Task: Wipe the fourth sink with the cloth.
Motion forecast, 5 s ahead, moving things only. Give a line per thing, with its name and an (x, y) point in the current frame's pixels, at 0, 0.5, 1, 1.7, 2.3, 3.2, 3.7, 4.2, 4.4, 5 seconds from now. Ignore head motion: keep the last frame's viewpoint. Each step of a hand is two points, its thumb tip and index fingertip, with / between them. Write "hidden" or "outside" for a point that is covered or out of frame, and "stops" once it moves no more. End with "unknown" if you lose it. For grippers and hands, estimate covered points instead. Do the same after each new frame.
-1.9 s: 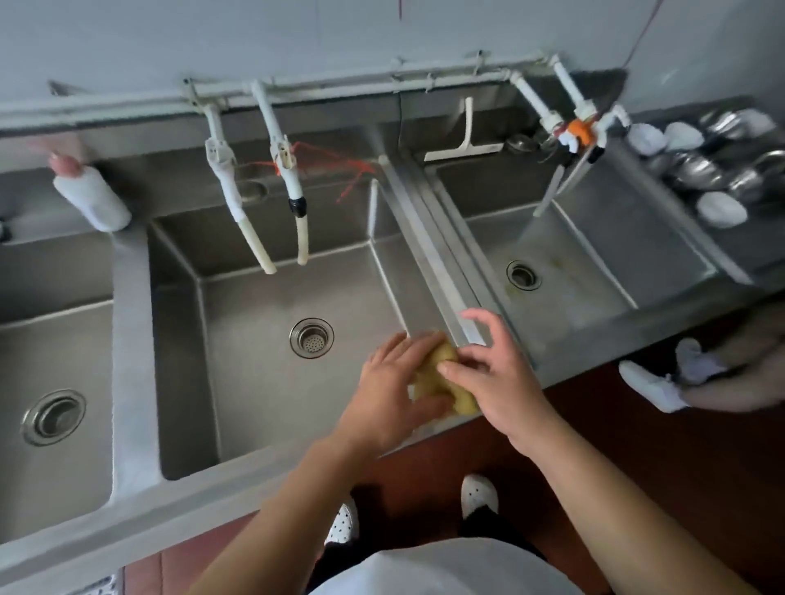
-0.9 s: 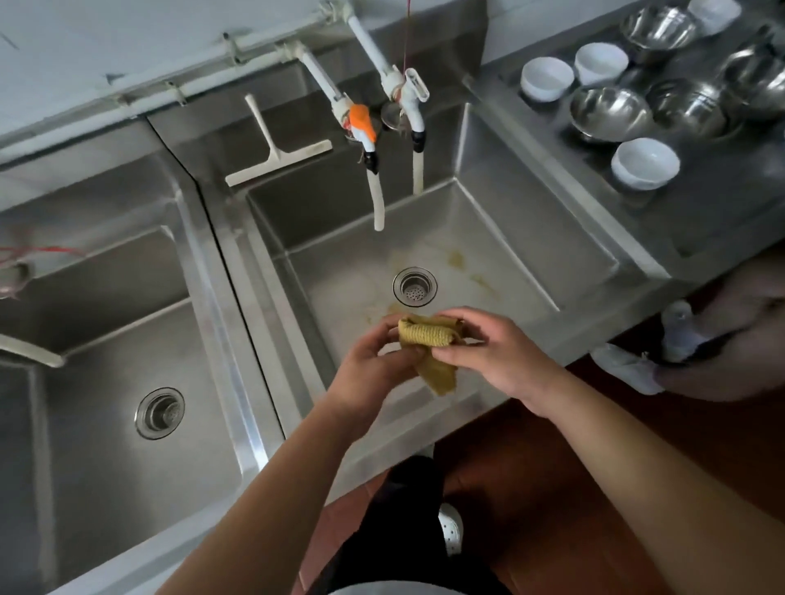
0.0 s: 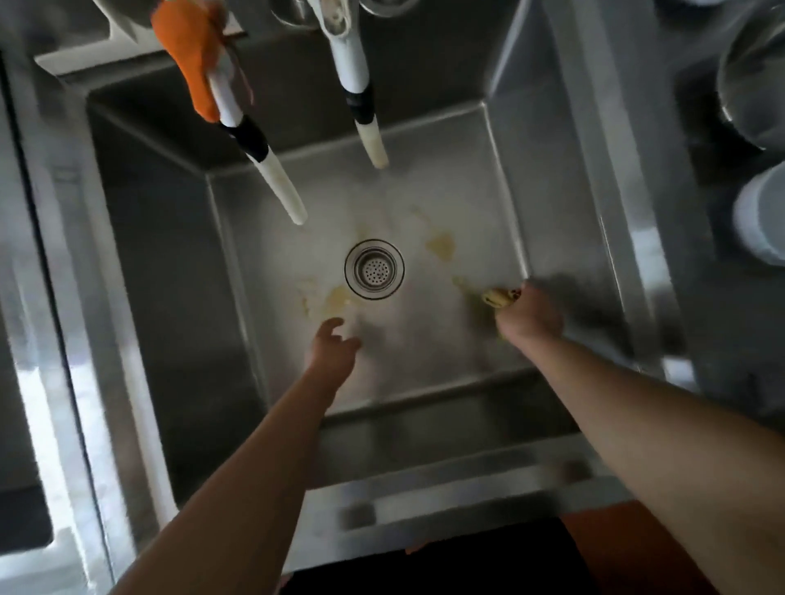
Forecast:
yellow cleaning cloth: (500, 299) (464, 283) (433, 253) (370, 268) (365, 274) (374, 282) (277, 200) (353, 265) (342, 261) (274, 288)
left hand: (359, 342)/(346, 322) (355, 342)/(287, 341) (362, 348)/(289, 340) (364, 346)/(289, 337) (367, 345)/(288, 335) (366, 343)/(289, 332) (369, 345)/(286, 332) (362, 344)/(283, 332) (336, 341)/(293, 328) (279, 344)/(280, 329)
right hand: (502, 312)/(513, 294) (457, 293)/(475, 286) (434, 268)/(439, 257) (387, 272)/(372, 254) (375, 277)/(361, 270) (390, 265)/(365, 270) (292, 206)/(275, 202) (372, 262)/(348, 265) (337, 251)/(325, 249) (285, 286)/(270, 292)

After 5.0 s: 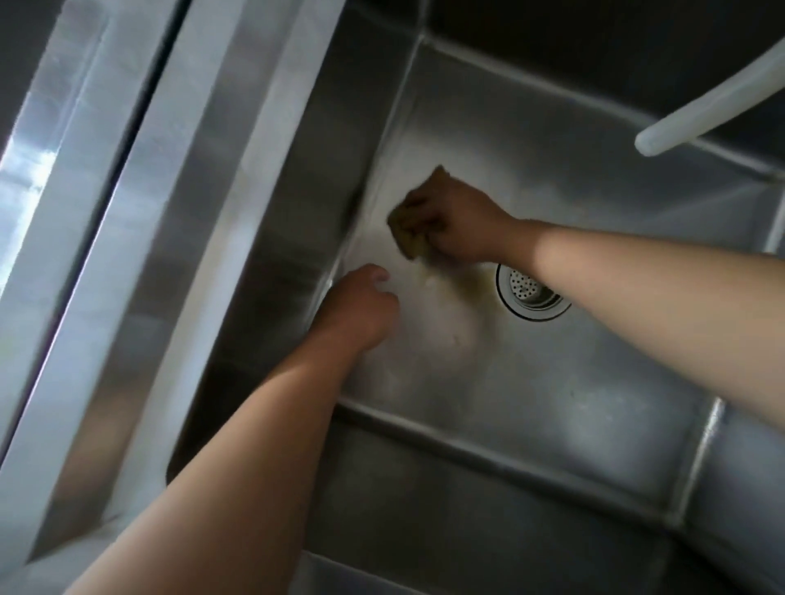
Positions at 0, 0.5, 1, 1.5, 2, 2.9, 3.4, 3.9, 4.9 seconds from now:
yellow cleaning cloth: (413, 222) (550, 291) (454, 321) (558, 335) (665, 381) (694, 263) (747, 167) (731, 252) (669, 490)
left hand: (383, 294)/(387, 275) (387, 328)/(385, 285) (387, 328)/(391, 271) (399, 322)/(398, 278) (639, 348)/(659, 329) (706, 252)/(693, 228) (738, 216)/(754, 176) (744, 313)/(750, 269) (630, 488)/(668, 465)
right hand: (431, 228)/(403, 223) (572, 296)/(547, 283) (445, 382)/(434, 374) (540, 343)/(539, 329) (707, 399)/(693, 350) outside outside outside (731, 510)/(716, 474)

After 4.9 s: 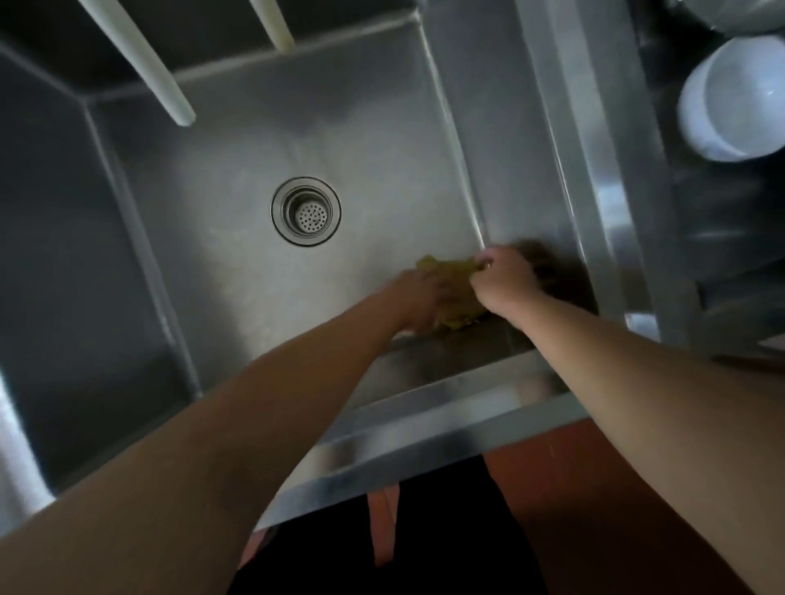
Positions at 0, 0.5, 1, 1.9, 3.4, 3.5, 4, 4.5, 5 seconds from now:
yellow cleaning cloth: (454, 290) (446, 277) (302, 309) (203, 339) (161, 232) (186, 215) (237, 183) (131, 196) (272, 163)
left hand: (432, 306)/(455, 274) (194, 367)/(191, 330) (19, 312)/outside outside outside outside outside outside outside
right hand: (478, 277)/(473, 259) (415, 297)/(435, 273) (249, 350)/(268, 354) (225, 382)/(201, 377) (175, 284)/(161, 248) (196, 262)/(189, 226) (238, 208)/(237, 192) (148, 224)/(134, 176) (280, 183)/(297, 152)

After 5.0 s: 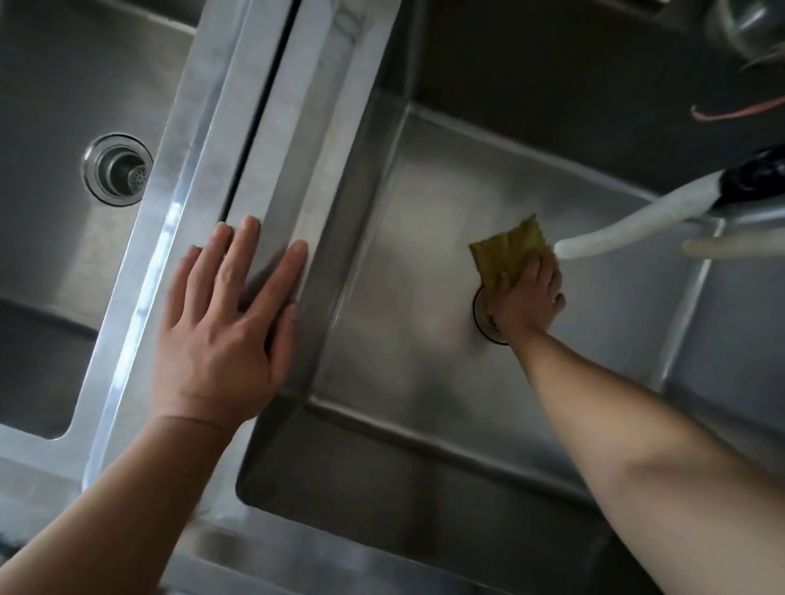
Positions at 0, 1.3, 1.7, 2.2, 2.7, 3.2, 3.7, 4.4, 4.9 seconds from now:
yellow cleaning cloth: (510, 253) (517, 248) (530, 300) (681, 274) (541, 214) (528, 296) (585, 477) outside outside
left hand: (286, 298)/(287, 238) (288, 299)/(288, 240) (311, 308)/(315, 245) (448, 351)/(432, 302) (421, 372)/(407, 316) (423, 362)/(413, 329) (533, 507)/(549, 396) outside outside
right hand: (508, 275)/(537, 258) (507, 265)/(545, 252) (534, 311)/(537, 305) (626, 304)/(665, 279) (535, 249)/(522, 214) (540, 329)/(519, 308) (620, 501)/(605, 468) outside unknown

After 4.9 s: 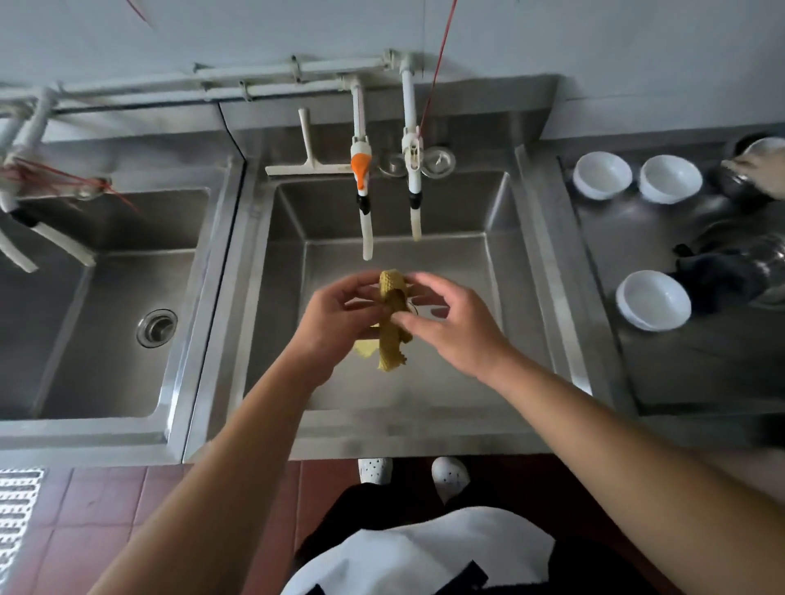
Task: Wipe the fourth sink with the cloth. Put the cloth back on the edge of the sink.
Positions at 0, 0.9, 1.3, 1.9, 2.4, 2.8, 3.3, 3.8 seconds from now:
yellow cleaning cloth: (389, 321) outside outside outside outside outside outside outside
left hand: (385, 310)/(393, 286) outside outside outside outside outside outside outside
right hand: (391, 313)/(398, 279) outside outside outside outside outside outside outside

